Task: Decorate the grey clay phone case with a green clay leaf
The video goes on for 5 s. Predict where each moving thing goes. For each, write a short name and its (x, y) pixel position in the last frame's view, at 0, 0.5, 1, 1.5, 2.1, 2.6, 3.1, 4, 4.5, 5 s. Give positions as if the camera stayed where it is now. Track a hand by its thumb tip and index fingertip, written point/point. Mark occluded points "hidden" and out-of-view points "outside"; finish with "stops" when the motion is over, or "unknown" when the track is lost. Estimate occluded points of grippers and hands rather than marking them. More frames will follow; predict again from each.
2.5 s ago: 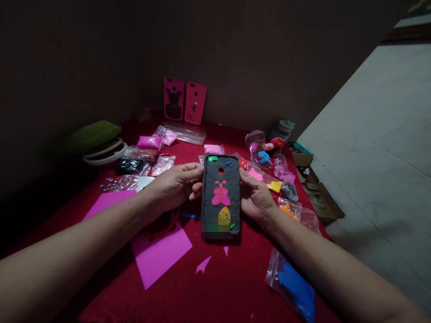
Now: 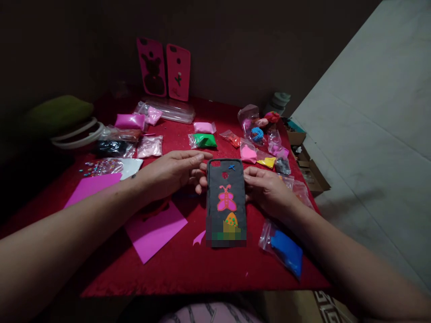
bag of green clay: (203, 141) (203, 141) (203, 141) (203, 141) (203, 141) (198, 139) (226, 171) (267, 300) (284, 315) (290, 318)
bag of blue clay: (283, 249) (283, 249) (283, 249) (281, 242) (278, 208) (285, 214) (292, 219) stops
left hand: (206, 158)/(215, 158) (208, 164)/(214, 159) (204, 197)/(205, 197) unknown
right hand: (238, 175)/(238, 178) (243, 177)/(246, 184) (269, 162)/(265, 163) (278, 243)/(269, 217) (264, 183)/(261, 186) (204, 141)/(200, 140) (233, 173)/(220, 166) (263, 297)/(251, 277) outside/(264, 289) outside/(278, 287)

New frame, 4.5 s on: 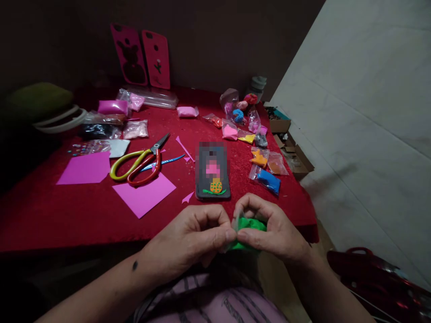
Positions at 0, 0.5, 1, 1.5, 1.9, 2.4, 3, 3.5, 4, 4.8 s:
bag of green clay: (248, 230) (253, 232) (261, 225) (261, 225) (255, 222) (249, 234) (249, 231) (244, 227) (247, 230) (251, 228)
left hand: (240, 231)/(224, 246) (244, 227)/(232, 245) (253, 244)/(250, 260) (243, 230)/(241, 242) (242, 226)/(242, 242) (245, 219)/(239, 235) (232, 228)/(227, 240) (232, 231)/(248, 227) (239, 237)/(243, 240) unknown
right hand: (233, 241)/(236, 222) (246, 238)/(247, 217) (262, 232)/(265, 252) (268, 238)/(270, 258) (268, 237)/(265, 230) (254, 239)/(246, 215) (256, 238)/(245, 214) (249, 237)/(238, 208) (253, 233)/(244, 205) (257, 233)/(248, 200)

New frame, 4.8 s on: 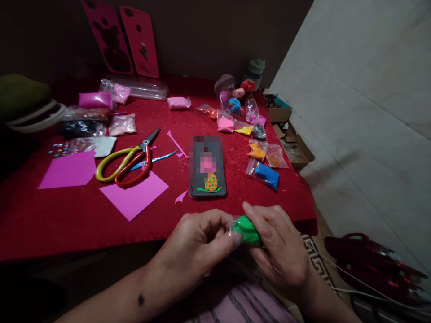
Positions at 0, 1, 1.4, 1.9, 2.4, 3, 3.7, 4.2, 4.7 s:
bag of green clay: (246, 231) (243, 225) (246, 222) (240, 226) (249, 213) (247, 142) (236, 129) stops
small piece of green clay: hidden hidden (229, 216) (229, 215) (217, 201) (185, 160) (205, 137) (208, 142) (211, 146)
right hand: (253, 233)/(243, 201) (236, 227)/(231, 207) (235, 224)/(232, 204) (240, 222)/(228, 209) (244, 214)/(237, 192) (238, 140)/(235, 125) (211, 127)/(213, 149) (203, 140)/(215, 154) (211, 129)/(214, 155)

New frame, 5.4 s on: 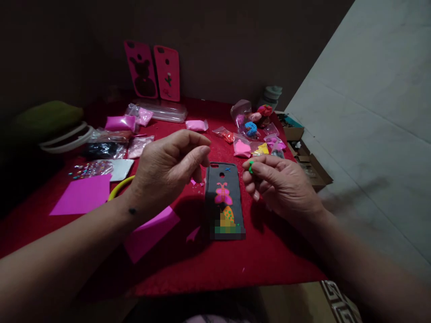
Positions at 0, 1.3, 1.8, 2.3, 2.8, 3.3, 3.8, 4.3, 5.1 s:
small piece of green clay: (251, 167) (252, 170) (250, 177) (241, 186) (246, 178) (243, 177) (250, 167) (239, 178) (233, 186)
left hand: (208, 148)/(211, 150) (209, 154)/(212, 154) (220, 164)/(222, 164) (241, 190)/(243, 190) (225, 174)/(227, 171) (227, 175)/(228, 175) (219, 166)/(221, 168) (232, 179)/(231, 177) (235, 182)/(230, 195)
right hand: (249, 163)/(248, 167) (254, 164)/(246, 168) (252, 165)/(242, 177) (244, 174)/(234, 192) (244, 169)/(237, 181) (243, 167)/(236, 178) (249, 160)/(247, 162) (240, 173)/(243, 179) (231, 183)/(237, 191)

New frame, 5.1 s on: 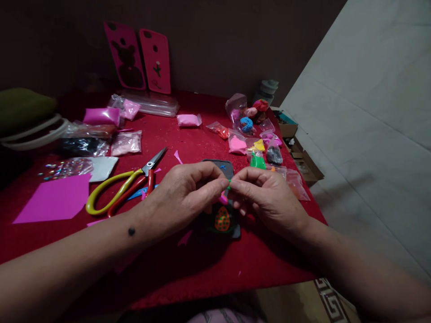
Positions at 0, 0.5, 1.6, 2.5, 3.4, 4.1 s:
left hand: (230, 182)/(224, 196) (228, 185)/(227, 196) (229, 186)/(229, 195) (229, 191)/(228, 198) (240, 192)/(229, 172) (242, 195)/(230, 169)
right hand: (225, 183)/(232, 191) (230, 176)/(231, 195) (221, 192)/(228, 196) (224, 197)/(230, 202) (229, 181)/(235, 196) (228, 177)/(232, 188)

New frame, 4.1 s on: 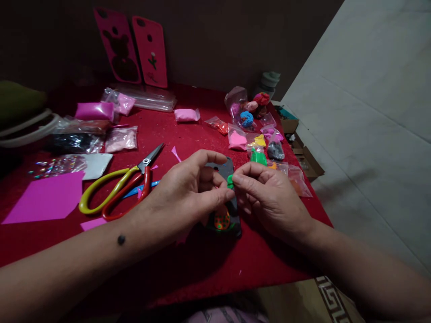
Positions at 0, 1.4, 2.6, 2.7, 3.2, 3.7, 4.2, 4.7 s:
left hand: (243, 192)/(230, 165) (241, 189)/(231, 167) (231, 186)/(229, 167) stops
right hand: (228, 174)/(233, 185) (227, 182)/(233, 185) (226, 181)/(229, 190) (227, 179)/(228, 188) (223, 185)/(229, 191) (221, 190)/(229, 194) (219, 193)/(229, 195) (222, 185)/(229, 190)

